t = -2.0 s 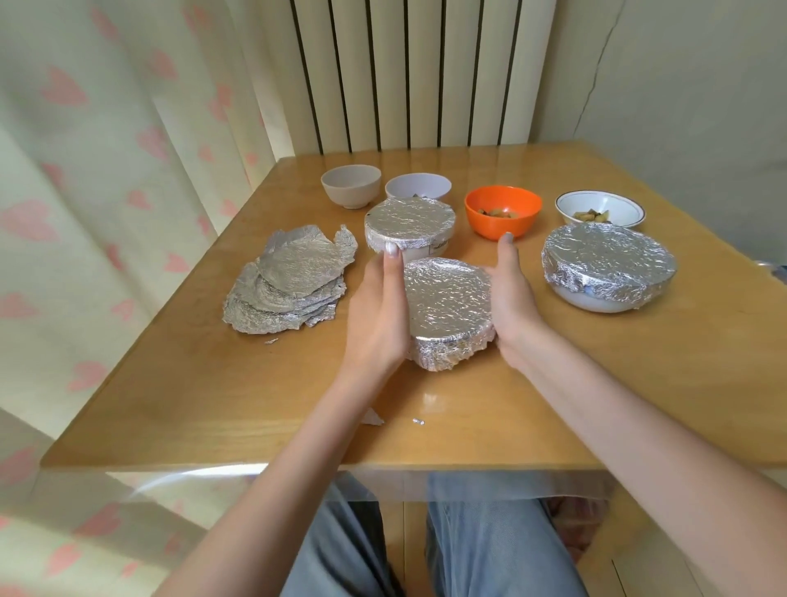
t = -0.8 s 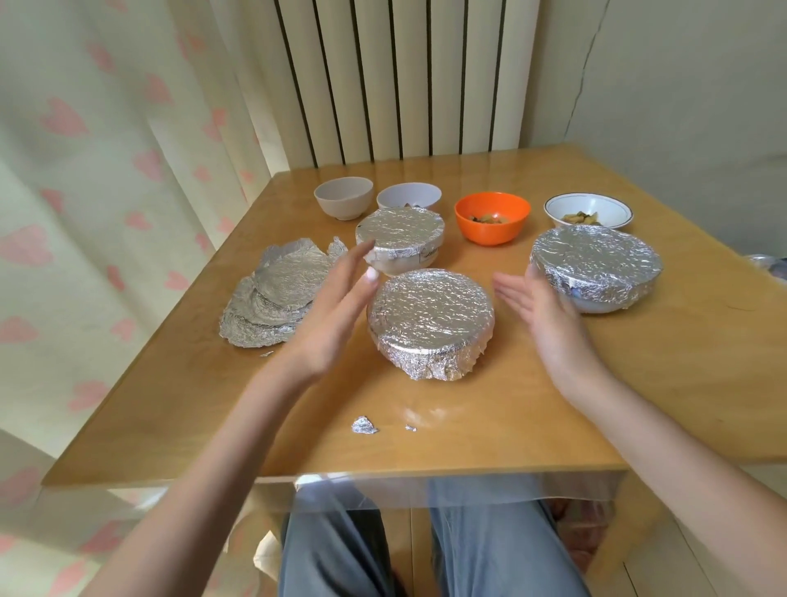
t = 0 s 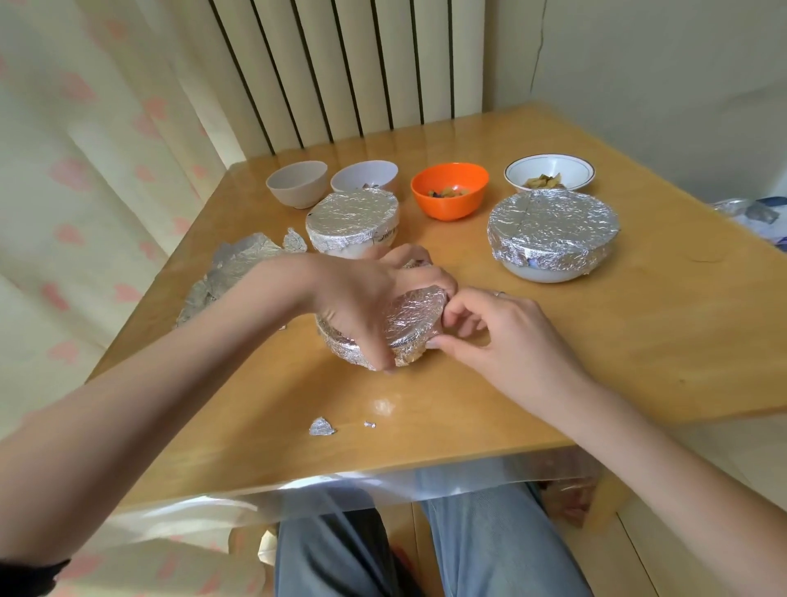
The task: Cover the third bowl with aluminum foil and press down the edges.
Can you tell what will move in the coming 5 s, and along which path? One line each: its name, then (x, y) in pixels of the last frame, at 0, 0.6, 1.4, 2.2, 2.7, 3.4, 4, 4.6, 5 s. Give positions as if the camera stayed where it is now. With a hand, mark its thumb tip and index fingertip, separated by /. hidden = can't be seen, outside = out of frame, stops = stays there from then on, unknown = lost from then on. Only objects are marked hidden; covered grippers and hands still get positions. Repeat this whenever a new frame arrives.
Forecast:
foil-covered white bowl: (384, 318) (382, 316) (367, 318) (365, 317) (363, 317) (344, 325) (342, 327) (331, 333) (333, 337)
left hand: (390, 374)/(459, 297) (390, 375)/(457, 302) (392, 387)/(448, 255) (370, 389)/(439, 299) (385, 383)/(429, 289) (369, 384)/(411, 287) (374, 382)/(408, 288) (397, 361)/(378, 277) (355, 408)/(405, 293)
right hand: (422, 345)/(444, 330) (431, 342)/(455, 276) (392, 377)/(431, 338) (414, 340)/(449, 311) (416, 328)/(451, 301) (391, 358)/(415, 335) (407, 315)/(425, 301) (405, 310)/(426, 298) (369, 366)/(403, 332)

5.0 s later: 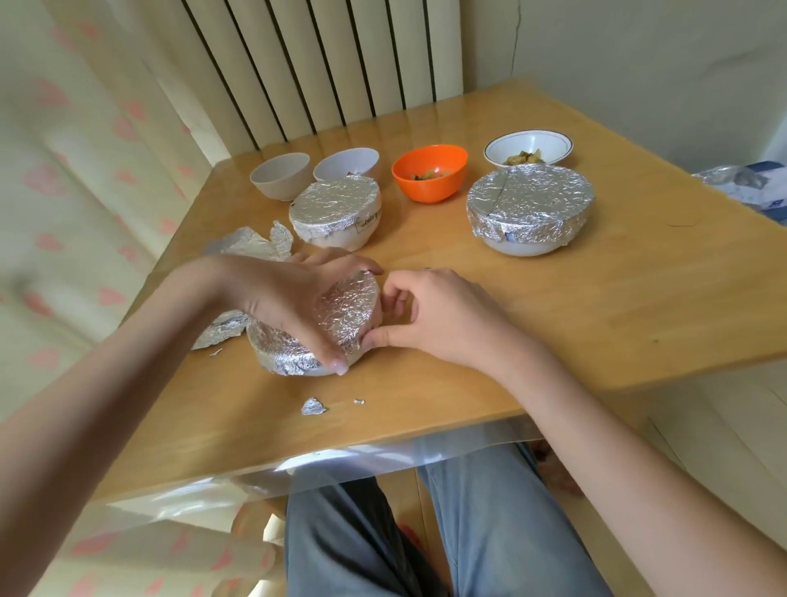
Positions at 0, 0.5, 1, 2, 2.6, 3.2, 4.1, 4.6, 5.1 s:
foil-covered white bowl: (316, 320) (313, 322) (311, 320) (313, 321) (329, 308) (325, 318) (326, 316) (324, 316) (307, 323)
left hand: (338, 384)/(386, 275) (343, 363)/(375, 274) (311, 247)/(331, 267) (248, 253)/(308, 274) (234, 304)/(293, 284) (339, 363)/(398, 278) (338, 375)/(396, 284) (348, 377)/(406, 296) (384, 337)/(377, 251)
right hand: (353, 346)/(385, 312) (372, 332)/(382, 309) (352, 243)/(327, 244) (376, 267)/(348, 279) (374, 195)/(321, 252) (351, 374)/(386, 324) (357, 347)/(395, 284) (351, 339)/(389, 288) (376, 375)/(392, 324)

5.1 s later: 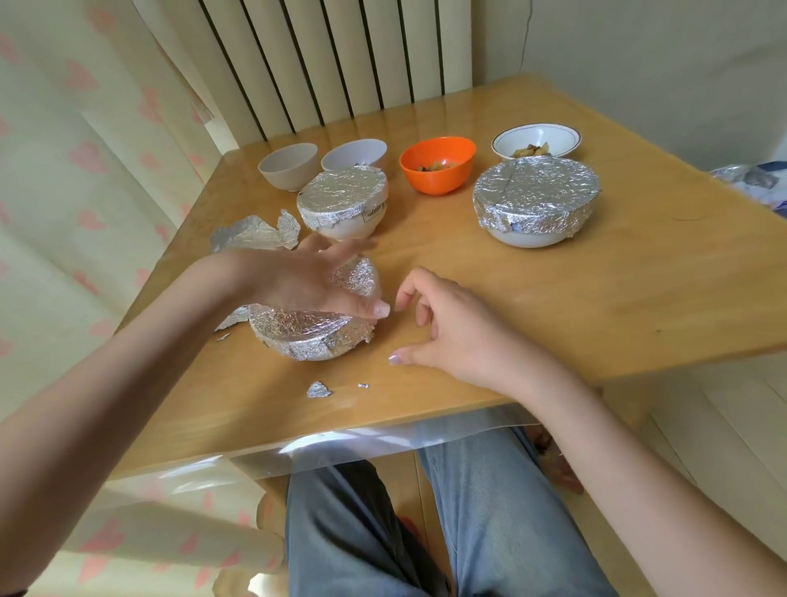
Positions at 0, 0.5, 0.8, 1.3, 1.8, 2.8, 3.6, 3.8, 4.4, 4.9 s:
foil-covered white bowl: (315, 306) (315, 309) (314, 311) (315, 310) (297, 310) (296, 309) (281, 313) (281, 314) (281, 314) (267, 320)
left hand: (391, 320)/(384, 239) (324, 370)/(392, 285) (326, 371)/(391, 286) (327, 370)/(392, 285) (306, 380)/(357, 232) (327, 361)/(364, 280) (285, 379)/(355, 264) (285, 377)/(348, 260) (285, 377)/(352, 270) (284, 386)/(323, 227)
right hand: (382, 359)/(398, 310) (350, 338)/(378, 316) (356, 327)/(384, 305) (355, 319)/(394, 282) (335, 346)/(369, 311) (333, 326)/(373, 294) (303, 340)/(343, 309) (316, 333)/(347, 317) (324, 317)/(364, 298) (318, 357)/(346, 312)

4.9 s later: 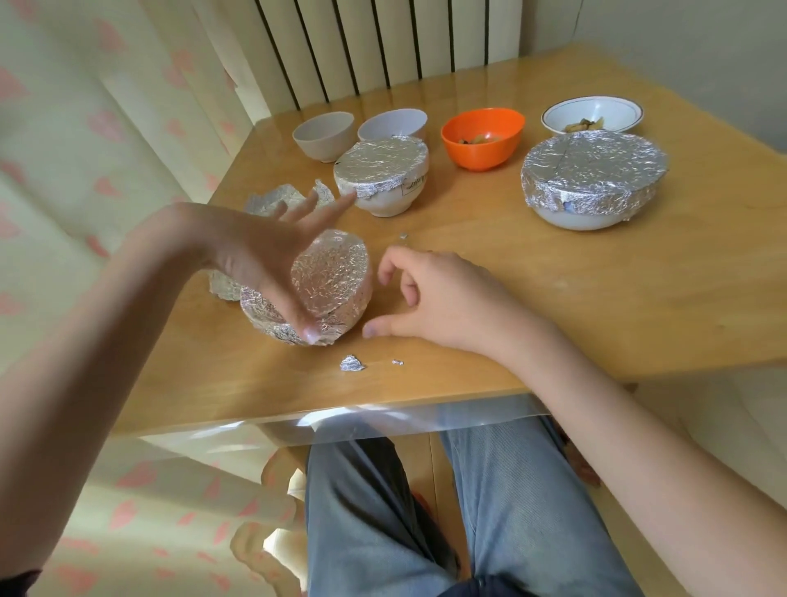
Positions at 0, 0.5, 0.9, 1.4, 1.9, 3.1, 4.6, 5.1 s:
left hand: (323, 356)/(365, 196) (327, 360)/(393, 249) (324, 356)/(382, 260) (335, 353)/(384, 240) (312, 384)/(390, 252) (329, 324)/(355, 200) (200, 230)/(278, 258) (208, 226)/(293, 257)
right hand: (355, 330)/(384, 286) (343, 315)/(379, 289) (352, 308)/(391, 275) (361, 278)/(391, 275) (328, 332)/(366, 301) (397, 268)/(387, 264) (348, 198)/(329, 243) (350, 195)/(345, 227)

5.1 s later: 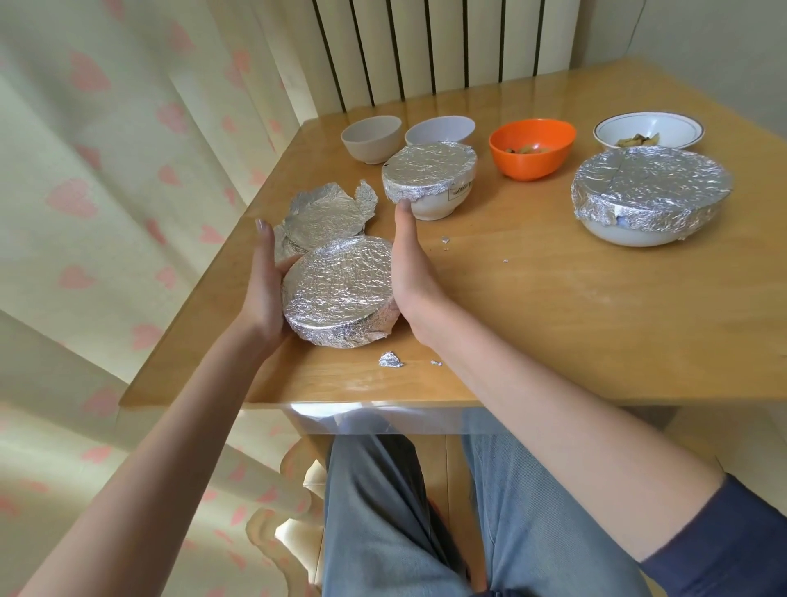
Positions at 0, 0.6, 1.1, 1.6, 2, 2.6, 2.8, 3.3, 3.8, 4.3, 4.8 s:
left hand: (265, 218)/(339, 254) (344, 372)/(418, 247) (336, 365)/(420, 275) (338, 367)/(423, 274) (341, 365)/(424, 274) (343, 364)/(419, 268) stops
right hand: (402, 197)/(390, 228) (363, 368)/(407, 312) (368, 338)/(405, 321) (380, 322)/(410, 305) (382, 333)/(416, 304) (382, 309)/(410, 305) (385, 313)/(419, 304) (383, 304)/(415, 294) (394, 315)/(430, 294) (381, 311)/(407, 296) (398, 295)/(428, 269)

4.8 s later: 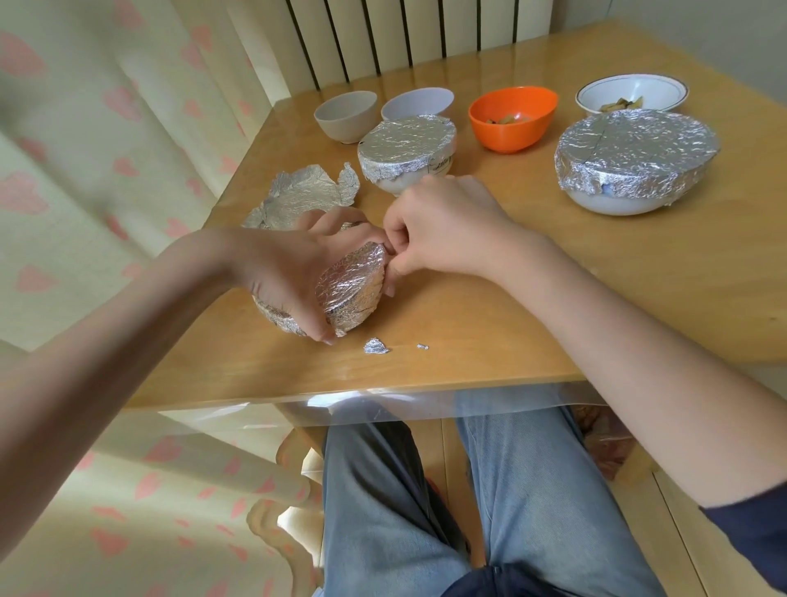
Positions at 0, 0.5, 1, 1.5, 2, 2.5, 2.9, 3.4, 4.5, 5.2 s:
left hand: (330, 347)/(399, 250) (332, 346)/(399, 254) (339, 348)/(383, 243) (337, 350)/(387, 259) (338, 351)/(382, 249) (340, 352)/(384, 246) (340, 353)/(386, 247) (346, 365)/(385, 204) (329, 361)/(393, 270) (235, 200)/(255, 184)
right hand: (380, 278)/(409, 250) (377, 279)/(397, 234) (345, 328)/(383, 289) (408, 294)/(380, 264) (363, 319)/(378, 260) (362, 301)/(390, 281) (371, 290)/(395, 250) (338, 342)/(370, 296) (327, 326)/(397, 308) (370, 202)/(358, 217)

